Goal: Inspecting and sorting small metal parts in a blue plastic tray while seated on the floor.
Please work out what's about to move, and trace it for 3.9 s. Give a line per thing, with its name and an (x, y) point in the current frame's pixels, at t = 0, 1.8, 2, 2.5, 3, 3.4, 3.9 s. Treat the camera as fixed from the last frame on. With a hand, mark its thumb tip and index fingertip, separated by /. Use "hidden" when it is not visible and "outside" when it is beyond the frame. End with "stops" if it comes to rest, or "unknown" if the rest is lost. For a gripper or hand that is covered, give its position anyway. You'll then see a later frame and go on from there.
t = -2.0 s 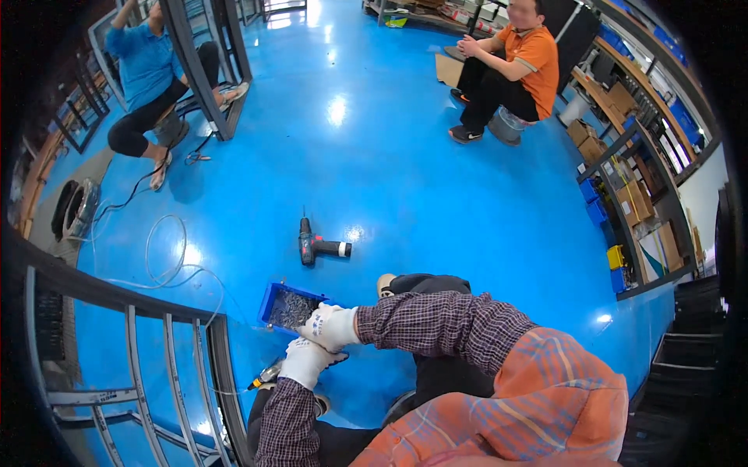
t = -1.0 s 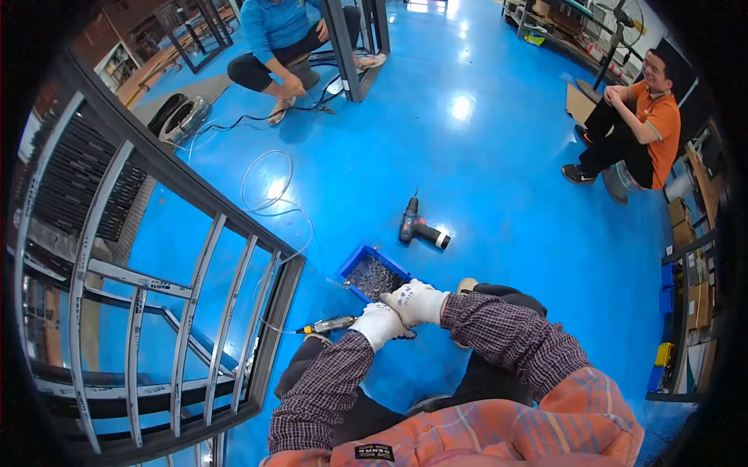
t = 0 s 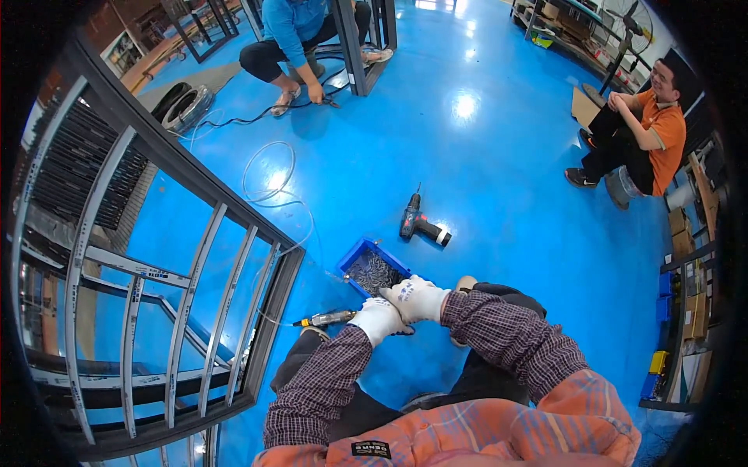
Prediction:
left hand: (411, 331)/(392, 316) (359, 238)/(340, 212) (321, 223)/(307, 204) (321, 208)/(331, 192) (352, 215)/(390, 208) (353, 215)/(390, 205) (388, 247)/(381, 226)
right hand: (405, 316)/(395, 300) (423, 213)/(429, 182) (462, 182)/(464, 172) (476, 170)/(464, 165) (411, 210)/(390, 198) (418, 204)/(393, 201) (446, 190)/(427, 199)

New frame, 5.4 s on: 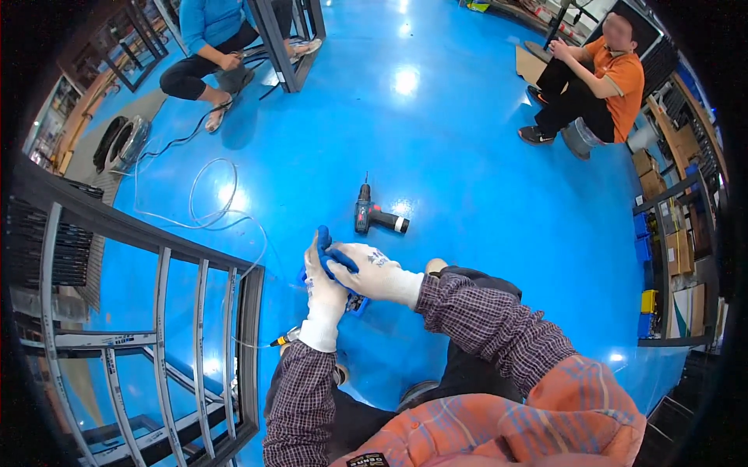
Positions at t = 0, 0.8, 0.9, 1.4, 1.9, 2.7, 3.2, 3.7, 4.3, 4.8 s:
right hand: (325, 267)/(333, 262) (320, 288)/(350, 288) (319, 285)/(351, 289) (320, 285)/(346, 285) (317, 280)/(343, 287) (324, 283)/(342, 277) (363, 202)/(345, 205) (327, 253)/(323, 254) (327, 253)/(323, 257) (400, 174)/(427, 141)

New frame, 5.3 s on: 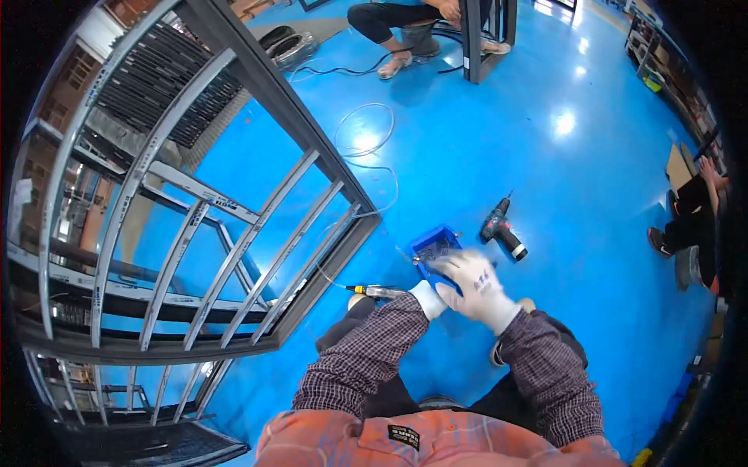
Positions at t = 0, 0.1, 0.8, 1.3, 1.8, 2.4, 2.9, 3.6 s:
left hand: (465, 263)/(474, 251) (463, 267)/(479, 256) (486, 288)/(498, 267) (490, 293)/(487, 273) (485, 304)/(486, 286) (482, 314)/(482, 297) (493, 296)/(486, 281) (495, 302)/(493, 281)
right hand: (464, 274)/(462, 254) (461, 285)/(460, 269) (450, 273)/(456, 244) (502, 226)/(534, 189) (445, 275)/(445, 264) (442, 278)/(443, 265) (454, 280)/(453, 263) (510, 225)/(547, 197)

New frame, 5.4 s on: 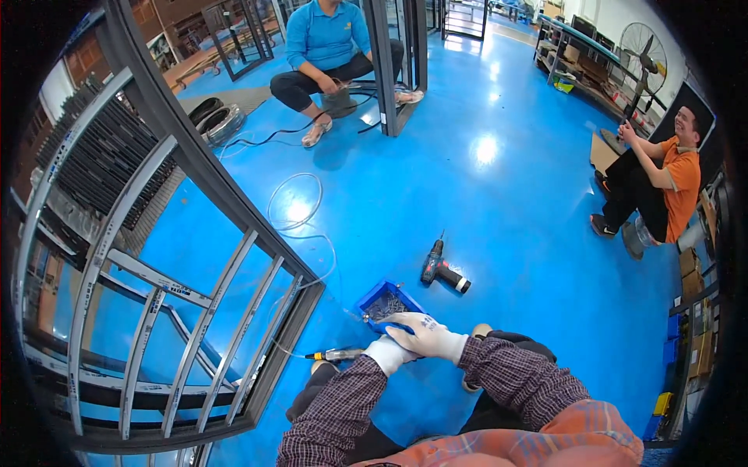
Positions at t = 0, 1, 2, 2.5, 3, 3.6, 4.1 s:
left hand: (417, 355)/(418, 338) (426, 350)/(426, 337) (428, 347)/(429, 337) (427, 349)/(426, 341) (423, 318)/(412, 279) (413, 278)/(414, 262) (407, 272)/(406, 252)

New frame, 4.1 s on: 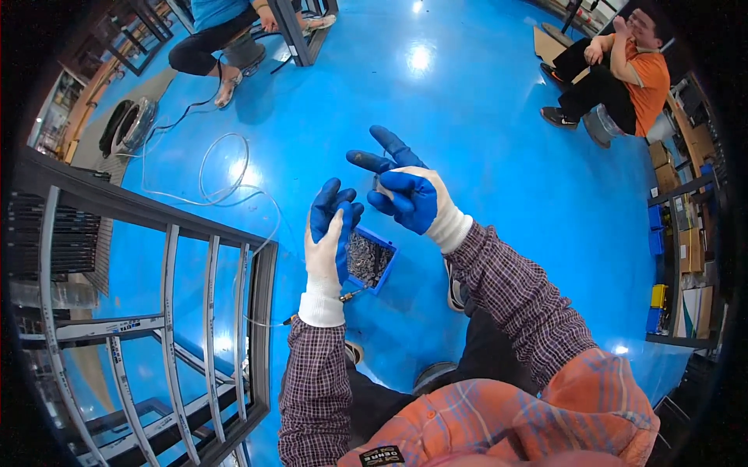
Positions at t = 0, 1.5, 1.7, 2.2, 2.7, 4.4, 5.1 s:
left hand: (344, 209)/(338, 185) (339, 207)/(343, 192) (338, 209)/(344, 193) (339, 209)/(344, 192) (343, 209)/(347, 194) (359, 222)/(351, 201) (365, 276)/(366, 245)
right hand: (386, 187)/(387, 191) (423, 133)/(382, 128) (426, 129)/(385, 126) (423, 128)/(386, 126) (415, 139)/(395, 132) (402, 171)/(392, 153) (367, 283)/(324, 268)

